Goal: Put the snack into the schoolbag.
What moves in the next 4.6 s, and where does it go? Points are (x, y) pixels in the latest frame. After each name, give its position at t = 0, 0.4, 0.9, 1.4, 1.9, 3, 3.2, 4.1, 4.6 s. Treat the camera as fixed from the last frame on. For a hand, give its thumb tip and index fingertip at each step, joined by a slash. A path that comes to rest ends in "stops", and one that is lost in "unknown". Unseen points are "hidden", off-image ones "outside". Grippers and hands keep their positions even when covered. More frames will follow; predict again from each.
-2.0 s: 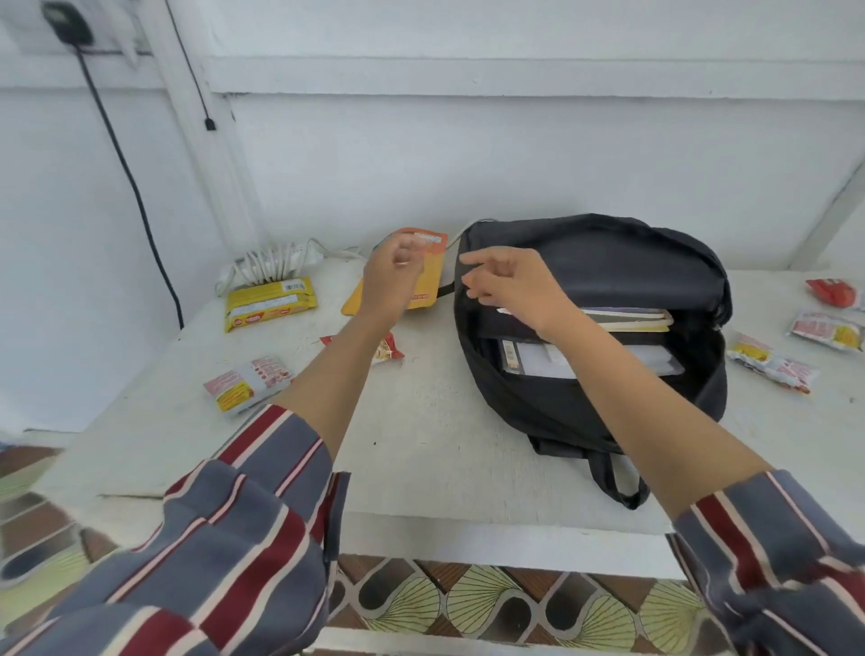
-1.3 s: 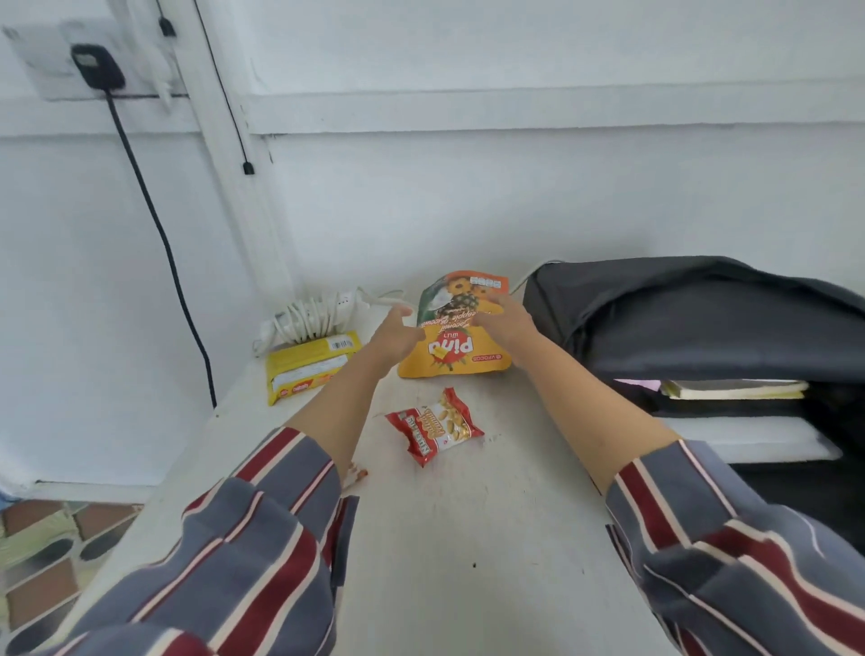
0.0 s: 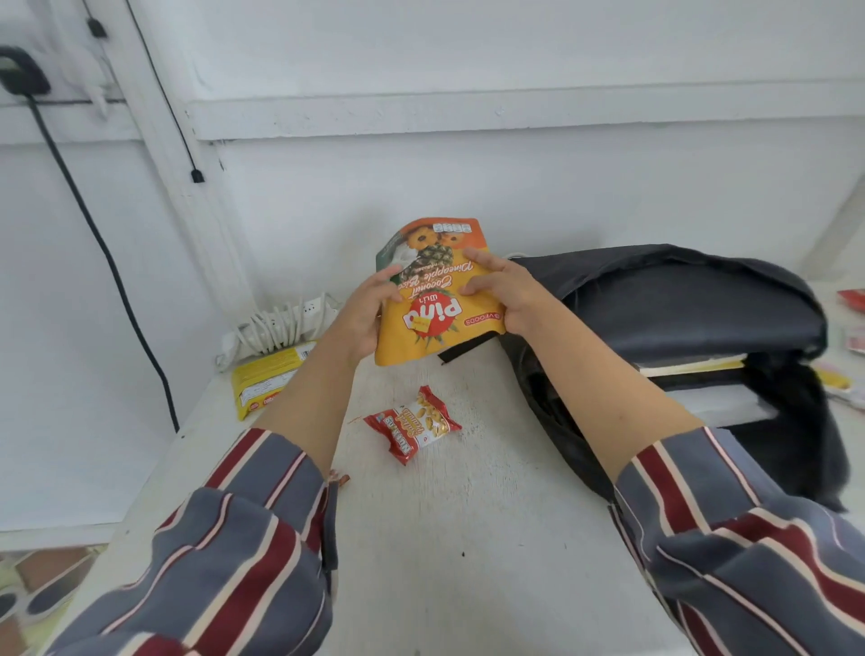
yellow-orange pineapple biscuit pouch: (437, 289) (533, 295) (740, 392) (794, 477) (766, 467) (671, 358) (657, 340) (639, 325) (631, 320)
black backpack: (676, 372) (676, 372) (676, 372) (676, 372) (659, 380) (673, 388) (672, 383) stops
left hand: (406, 301)/(407, 272) (491, 306)/(493, 267) (659, 397)/(671, 356) (624, 372)/(658, 375) (628, 364)/(651, 350) (632, 286)/(657, 270) (635, 291)/(659, 274) (665, 302)/(658, 270) (638, 298)/(653, 263)
right hand: (458, 294)/(459, 254) (571, 317)/(560, 267) (799, 430)/(770, 361) outside/(828, 434) (845, 481)/(795, 423) (711, 369)/(691, 325) (694, 355)/(683, 315) (686, 349)/(684, 327) (652, 392)/(624, 362)

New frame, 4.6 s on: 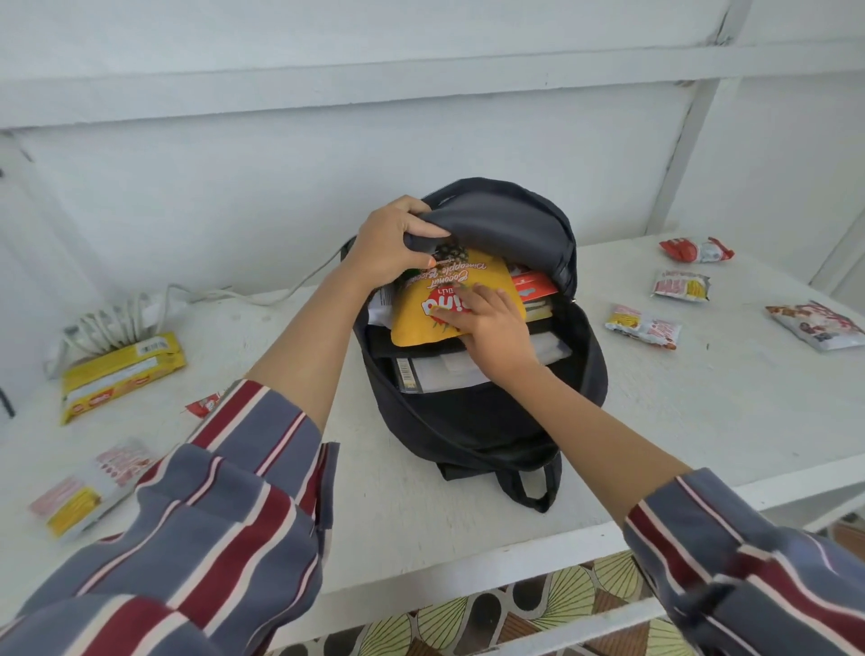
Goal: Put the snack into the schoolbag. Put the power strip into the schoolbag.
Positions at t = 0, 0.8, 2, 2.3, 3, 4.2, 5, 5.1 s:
yellow-orange pineapple biscuit pouch: (449, 284) (442, 275) (438, 263) (436, 263) (424, 283) hidden hidden hidden
black backpack: (474, 334) (480, 336) (480, 338) (480, 339) (479, 344) (475, 326) (493, 293) (493, 293)
left hand: (431, 262)/(443, 228) (423, 245)/(441, 217) (422, 242)/(442, 216) (424, 242)/(442, 215) (417, 274)/(448, 255) (407, 286)/(405, 266) (109, 327)/(105, 307) (90, 326)/(88, 303)
right hand: (468, 348)/(440, 323) (447, 329)/(438, 314) (430, 294)/(426, 274) (429, 295)/(424, 270) (439, 307)/(436, 277) (468, 276)/(463, 257) (192, 295)/(184, 278) (180, 297)/(171, 281)

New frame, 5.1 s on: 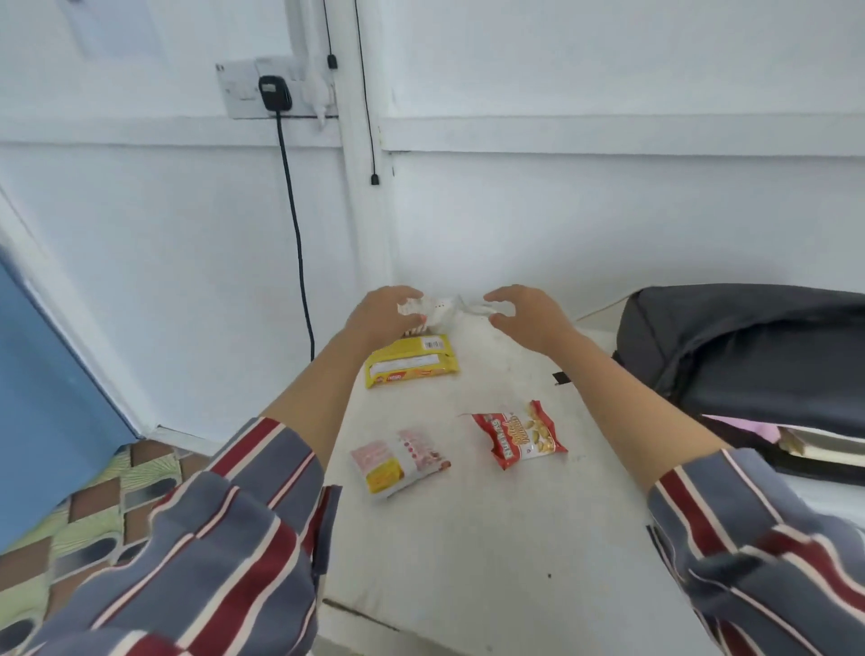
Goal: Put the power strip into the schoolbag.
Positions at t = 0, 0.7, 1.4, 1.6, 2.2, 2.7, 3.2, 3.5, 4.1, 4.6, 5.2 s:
white power strip with cord: (427, 311) (417, 315) (419, 313) (417, 305) (445, 277) (441, 258) (458, 248) (468, 249) (483, 235) (483, 223) (469, 227)
left hand: (423, 319)/(422, 298) (404, 336)/(404, 295) (409, 332)/(414, 298) (408, 324)/(415, 290) (430, 298)/(441, 260) (432, 281)/(441, 242) (453, 273)/(458, 228) (479, 282)/(476, 202) (480, 283)/(505, 193) (478, 261)/(493, 204) (479, 259)/(486, 204)
right hand: (494, 314)/(485, 296) (473, 303)/(462, 293) (449, 297)/(445, 296) (452, 288)/(448, 286) (466, 259)/(464, 264) (471, 244)/(464, 244) (464, 244)/(466, 238) (466, 239)/(475, 235) (481, 220)/(488, 222) (490, 234)/(482, 241) (490, 260)/(483, 248)

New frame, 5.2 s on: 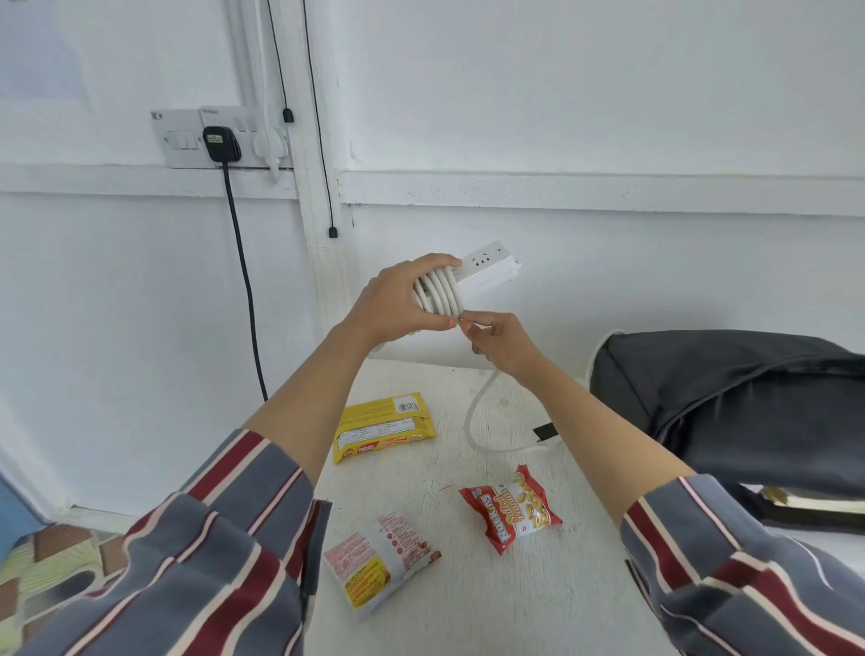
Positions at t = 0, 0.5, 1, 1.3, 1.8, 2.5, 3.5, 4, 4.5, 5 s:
white power strip with cord: (443, 288) (431, 290) (449, 311) (457, 316) (459, 313) (461, 319) (476, 318) (494, 311) (492, 319) (490, 275)
left hand: (458, 324)/(463, 267) (441, 322)/(446, 261) (445, 343)/(466, 281) (477, 356)/(473, 289) (488, 343)/(475, 279) (479, 344)/(492, 279) (494, 345)/(483, 293) (526, 342)/(506, 295) (516, 345)/(528, 281) (519, 293)/(507, 247)
right hand: (467, 320)/(457, 307) (486, 355)/(473, 363) (481, 298)/(477, 290) (469, 278)/(474, 272) (472, 289)/(483, 290) (505, 302)/(497, 301) (498, 302)/(503, 315) (511, 274)/(521, 282) (538, 315)/(520, 313) (566, 322)/(556, 343)

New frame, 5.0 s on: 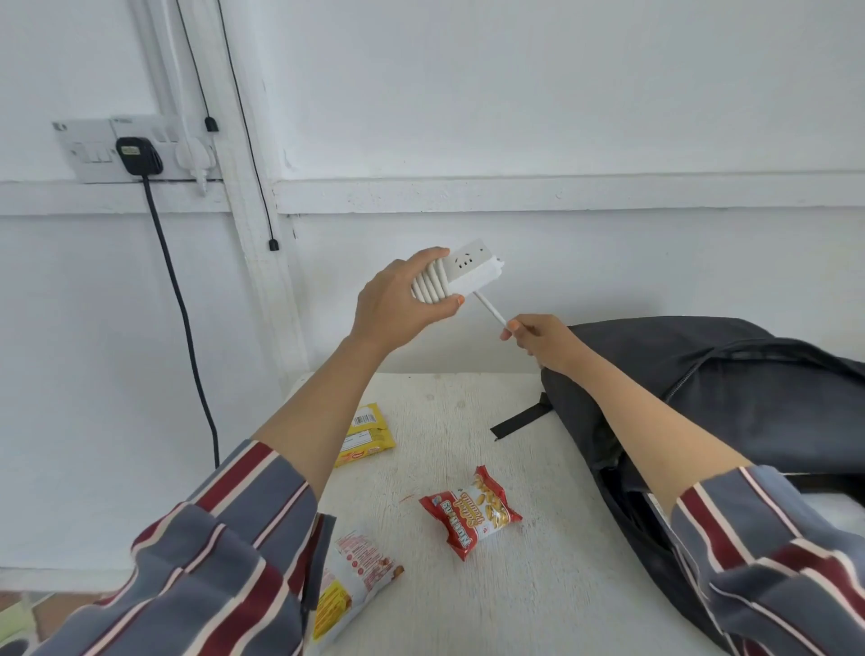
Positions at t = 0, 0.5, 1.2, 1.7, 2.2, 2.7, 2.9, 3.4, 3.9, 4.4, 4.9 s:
white power strip with cord: (434, 280) (440, 288) (473, 323) (476, 288) (478, 273) (541, 253) (580, 261) (666, 295) (711, 290) (709, 275) (712, 283)
left hand: (462, 297)/(447, 252) (464, 302)/(449, 256) (505, 349)/(485, 303) (506, 312)/(490, 272) (520, 285)/(494, 254) (575, 272)/(557, 237) (615, 279)/(594, 245) (727, 322)/(706, 273) (748, 299)/(739, 249) (728, 284)/(718, 228) (733, 304)/(731, 246)
right hand: (512, 321)/(504, 342) (477, 333)/(507, 351) (492, 326)/(491, 315) (536, 307)/(556, 275) (569, 281)/(559, 293) (652, 213)/(656, 224) (703, 233)/(686, 245) (745, 234)/(744, 273) (739, 314)/(755, 346) (747, 321)/(788, 336) (752, 297)/(745, 298)

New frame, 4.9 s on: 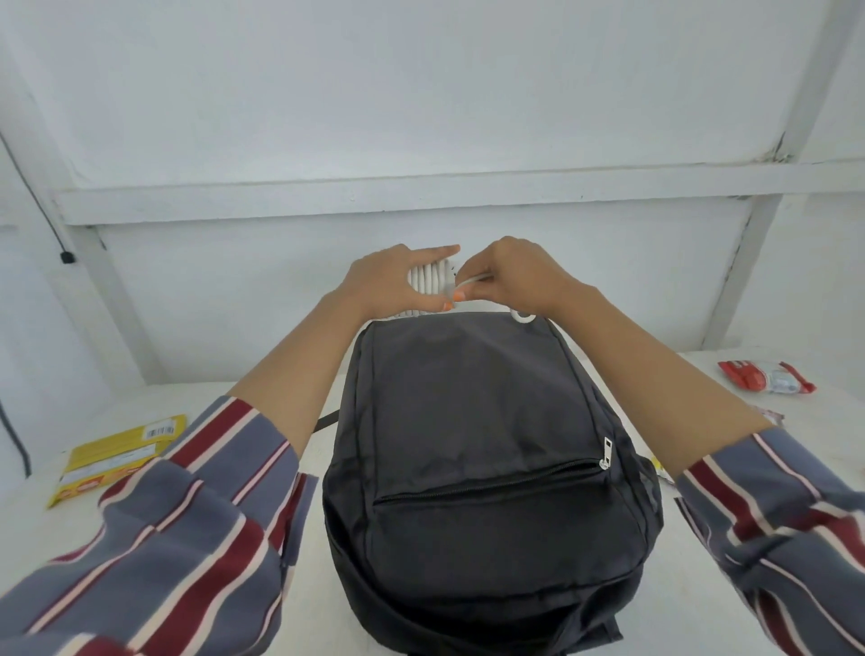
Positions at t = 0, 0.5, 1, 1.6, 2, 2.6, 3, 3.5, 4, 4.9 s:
white power strip with cord: (430, 280) (432, 296) (438, 277) (437, 257) (426, 222) (436, 277) (440, 281) (430, 277) (435, 260) (423, 248)
left hand: (452, 299)/(455, 243) (470, 315)/(458, 263) (464, 288)/(467, 254) (464, 244)/(449, 222) (449, 216)/(423, 182) (467, 296)/(459, 246) (477, 290)/(465, 254) (464, 280)/(454, 244) (465, 264)/(460, 216) (459, 262)/(440, 211)
right hand: (454, 292)/(457, 293) (442, 301)/(477, 278) (478, 255)/(467, 271) (474, 267)/(484, 281) (493, 273)/(482, 274) (464, 272)/(470, 262) (449, 261)/(485, 248) (510, 270)/(506, 272) (495, 256)/(479, 259) (511, 305)/(505, 295)

